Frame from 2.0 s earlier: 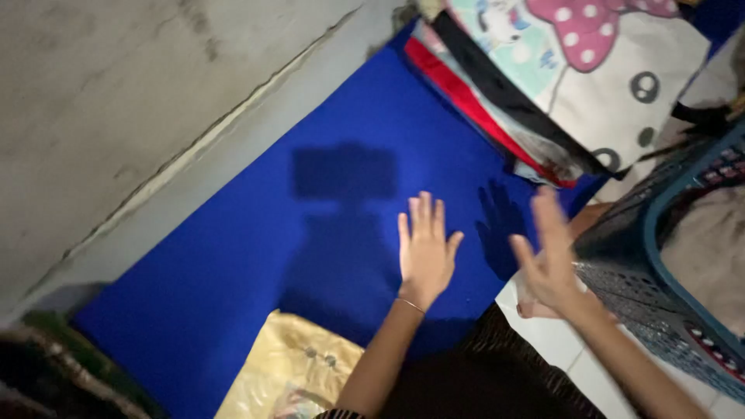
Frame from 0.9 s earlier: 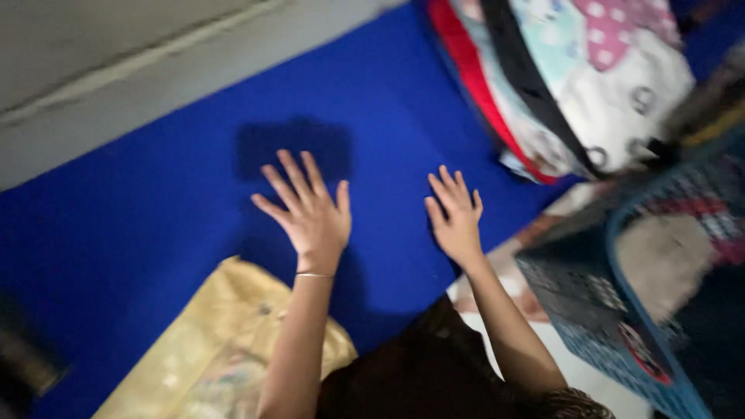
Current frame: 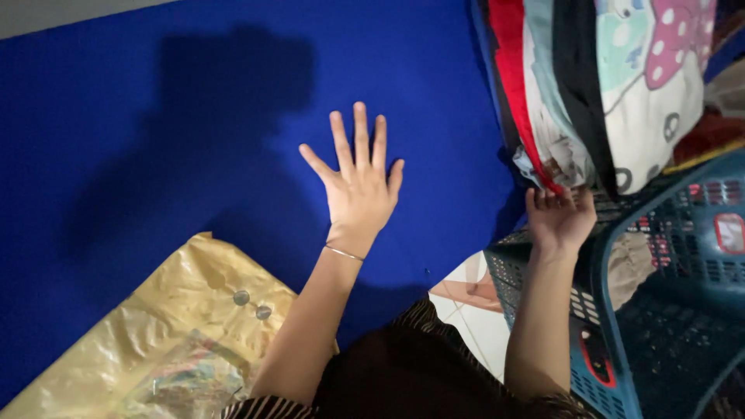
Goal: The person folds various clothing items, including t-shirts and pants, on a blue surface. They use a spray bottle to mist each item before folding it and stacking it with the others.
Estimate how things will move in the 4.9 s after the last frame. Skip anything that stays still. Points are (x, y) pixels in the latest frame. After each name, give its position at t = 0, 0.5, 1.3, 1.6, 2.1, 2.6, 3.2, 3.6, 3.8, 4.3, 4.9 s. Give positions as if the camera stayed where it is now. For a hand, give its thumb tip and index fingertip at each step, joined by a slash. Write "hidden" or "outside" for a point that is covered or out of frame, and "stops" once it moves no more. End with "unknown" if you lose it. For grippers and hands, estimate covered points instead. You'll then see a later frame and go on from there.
mint panda shirt with pink bow: (658, 76) (658, 76) (658, 76) (658, 76) (658, 76) (667, 75) (671, 79) (663, 80) (669, 79) (674, 65) (656, 74)
left hand: (400, 159)/(378, 115) (403, 161)/(384, 116) (404, 158)/(384, 114) (406, 157)/(387, 115) (403, 156)/(385, 114) (405, 157)/(387, 115) (406, 154)/(388, 110) (403, 156)/(384, 112) (426, 168)/(407, 129) (507, 96)/(509, 117) (519, 33)/(530, 30)
right hand: (589, 188)/(565, 184) (598, 202)/(590, 197) (659, 187)/(627, 168) (587, 179)/(571, 154) (599, 171)/(574, 149) (616, 166)/(594, 139) (619, 163)/(597, 135) (627, 154)/(603, 125) (648, 162)/(629, 127) (657, 176)/(654, 142) (607, 192)/(598, 169)

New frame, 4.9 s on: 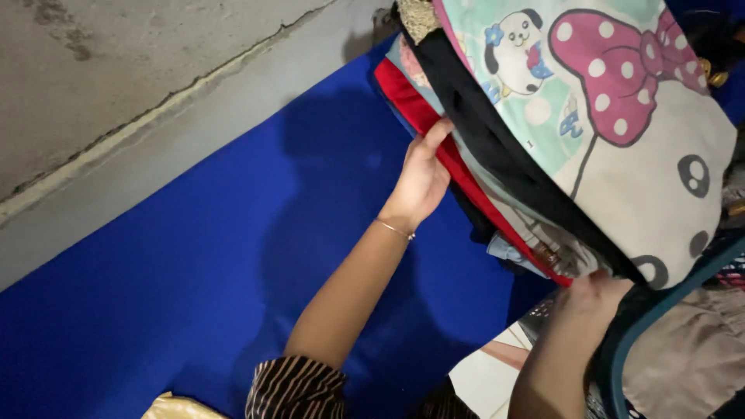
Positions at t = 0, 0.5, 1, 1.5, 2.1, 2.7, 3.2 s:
mint panda shirt with pink bow: (623, 122) (610, 132) (618, 128) (659, 148) (654, 188) (402, 227) (417, 240)
stack of folded clothes with red and black layers: (547, 175) (537, 189) (539, 186) (572, 192) (528, 228) (346, 280) (380, 263)
left hand: (447, 123)/(462, 112) (429, 182)/(421, 168) (448, 221)/(494, 243) (456, 134)/(443, 112) (417, 129)/(415, 115) (187, 199)/(195, 170) (394, 167)/(372, 96)
right hand: (637, 238)/(616, 210) (619, 245)/(597, 226) (631, 240)/(605, 211) (621, 270)/(620, 250) (558, 290)/(561, 280) (488, 302)/(484, 274) (381, 355)/(367, 280)

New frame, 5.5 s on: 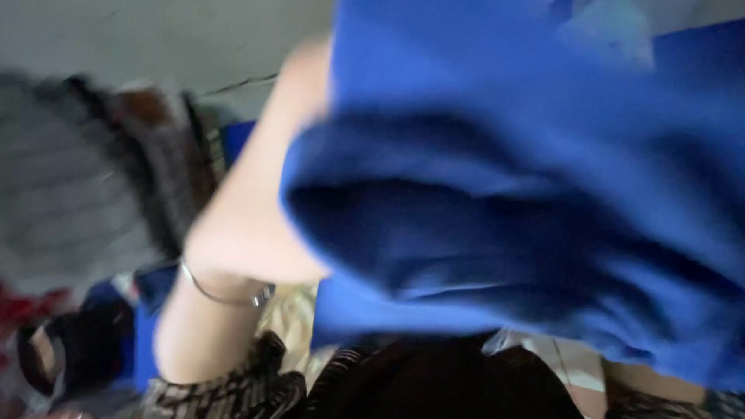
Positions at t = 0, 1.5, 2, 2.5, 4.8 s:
yellow plastic bag: (289, 320) (265, 318) (275, 329) (275, 329) hidden
clear spray bottle with white trigger: hidden (147, 273) (147, 273) (149, 280) (484, 204)
left hand: (436, 218)/(451, 126) (210, 353)/(183, 343) (157, 285)/(131, 280) (147, 275)/(134, 271) (460, 205)/(463, 199)

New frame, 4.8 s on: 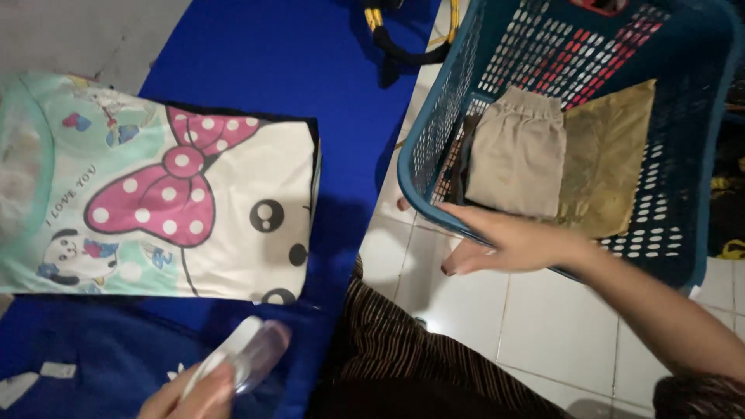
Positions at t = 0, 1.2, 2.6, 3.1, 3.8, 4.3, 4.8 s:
clear spray bottle with white trigger: (247, 358) (394, 287) outside outside outside outside outside
teal laundry basket: (565, 145) (462, 195) stops
left hand: (241, 372)/(235, 369) (371, 262)/(354, 245) outside outside outside outside outside
right hand: (471, 246)/(443, 199) (423, 288)/(419, 197) outside outside/(176, 405) outside outside outside

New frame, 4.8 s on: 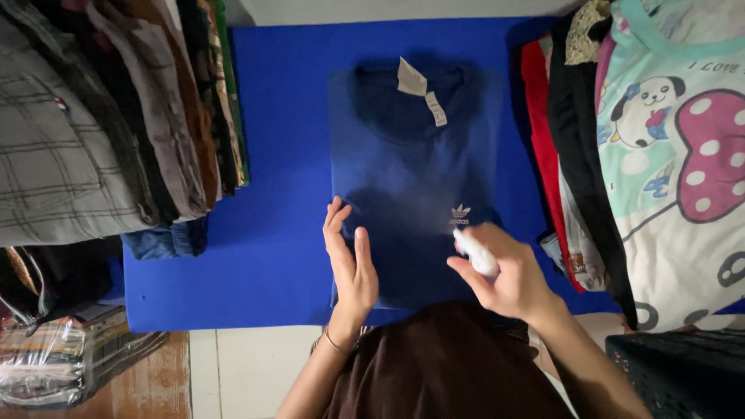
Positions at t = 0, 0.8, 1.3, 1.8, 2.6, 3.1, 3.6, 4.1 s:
navy Adidas t-shirt: (413, 189) (413, 189) (412, 197) (421, 193) (421, 193) (421, 193) (426, 198) (426, 198)
clear spray bottle with white trigger: (483, 262) (543, 320) (612, 230) (589, 223) (538, 305) (500, 279) (424, 307) (414, 322)
left hand: (360, 230)/(346, 206) (509, 103)/(515, 50) (479, 112)/(481, 82) (466, 111)/(496, 96) (479, 122)/(482, 105) (351, 76)/(330, 53) (461, 118)/(463, 85) (433, 81)/(429, 54)
right hand: (456, 262)/(467, 241) (490, 307)/(491, 278) (581, 213)/(611, 176) (563, 209)/(619, 177) (501, 276)/(500, 257) (461, 276)/(465, 237) (406, 286)/(386, 239) (398, 314)/(379, 278)

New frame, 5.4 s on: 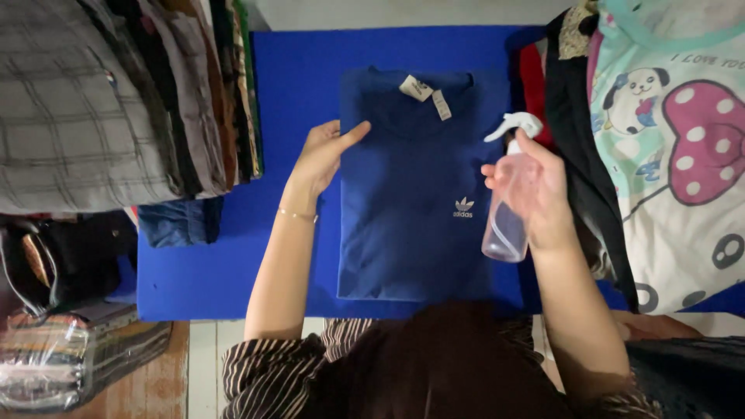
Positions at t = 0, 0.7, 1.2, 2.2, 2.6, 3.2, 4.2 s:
mint panda shirt with pink bow: (687, 151) (687, 151) (687, 151) (735, 151) (728, 154) (658, 266) (486, 179)
navy Adidas t-shirt: (419, 186) (437, 175) (437, 175) (437, 175) (437, 175) (437, 175) hidden
clear spray bottle with white trigger: (510, 196) (507, 170) (449, 189) (473, 225) stops
left hand: (366, 129)/(363, 128) (366, 92)/(350, 65) (410, 254)/(383, 193) (685, 258)/(693, 228) (727, 252)/(738, 239) (569, 340)/(576, 305) (433, 249)/(418, 181)
right hand: (527, 136)/(509, 148) (520, 113)/(517, 113) (482, 284)/(505, 198) outside outside outside/(741, 229) (533, 246)/(524, 214)

